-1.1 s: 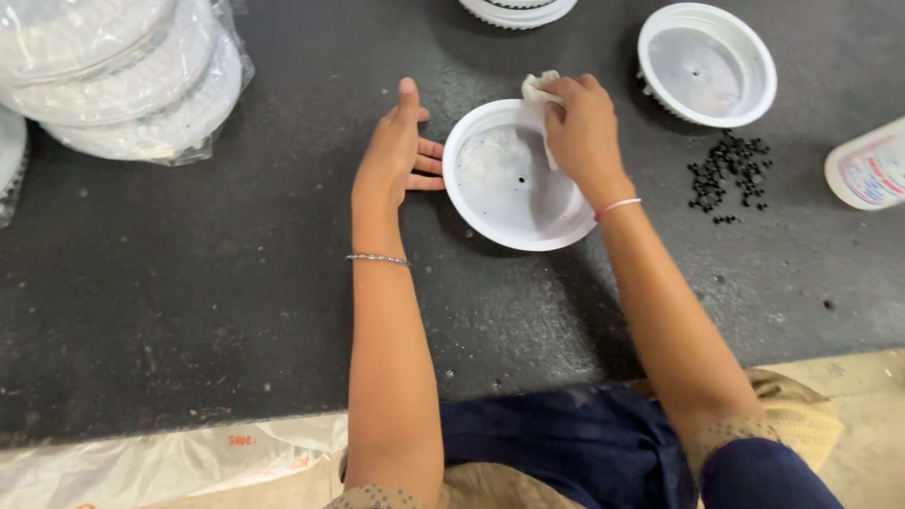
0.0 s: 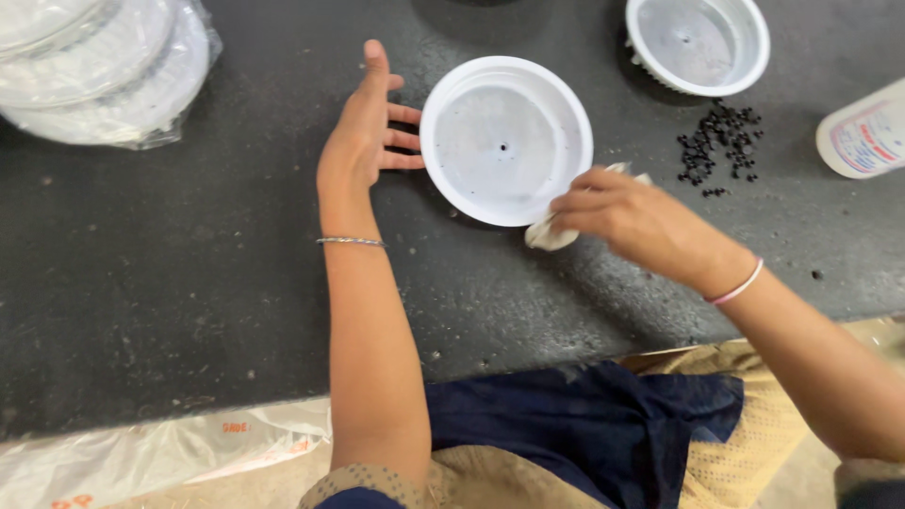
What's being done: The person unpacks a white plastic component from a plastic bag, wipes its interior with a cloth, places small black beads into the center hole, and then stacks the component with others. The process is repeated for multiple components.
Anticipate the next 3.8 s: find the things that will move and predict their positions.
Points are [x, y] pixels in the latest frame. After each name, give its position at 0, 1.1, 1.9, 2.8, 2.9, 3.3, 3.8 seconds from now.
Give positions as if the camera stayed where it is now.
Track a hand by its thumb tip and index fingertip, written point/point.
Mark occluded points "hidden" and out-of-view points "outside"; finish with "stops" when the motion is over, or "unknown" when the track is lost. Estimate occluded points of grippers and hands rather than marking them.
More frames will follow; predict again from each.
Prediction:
white round plastic housing: [505, 141] [505, 144] [525, 155] [565, 85] [561, 91] [514, 145] [511, 148]
off-white wiping cloth: [557, 226] [478, 234] [794, 141] [821, 154] stops
left hand: [369, 46]/[397, 81] [397, 56]/[415, 97] [423, 76]/[418, 91] [383, 33]/[421, 56] [400, 37]/[451, 67] [448, 47]/[483, 93] [457, 56]/[484, 96]
right hand: [599, 224]/[562, 223] [508, 247]/[496, 219] [783, 148]/[816, 122] [637, 52]/[620, 52] [675, 33]/[643, 36] [617, 83]/[610, 90] [687, 89]/[704, 69]

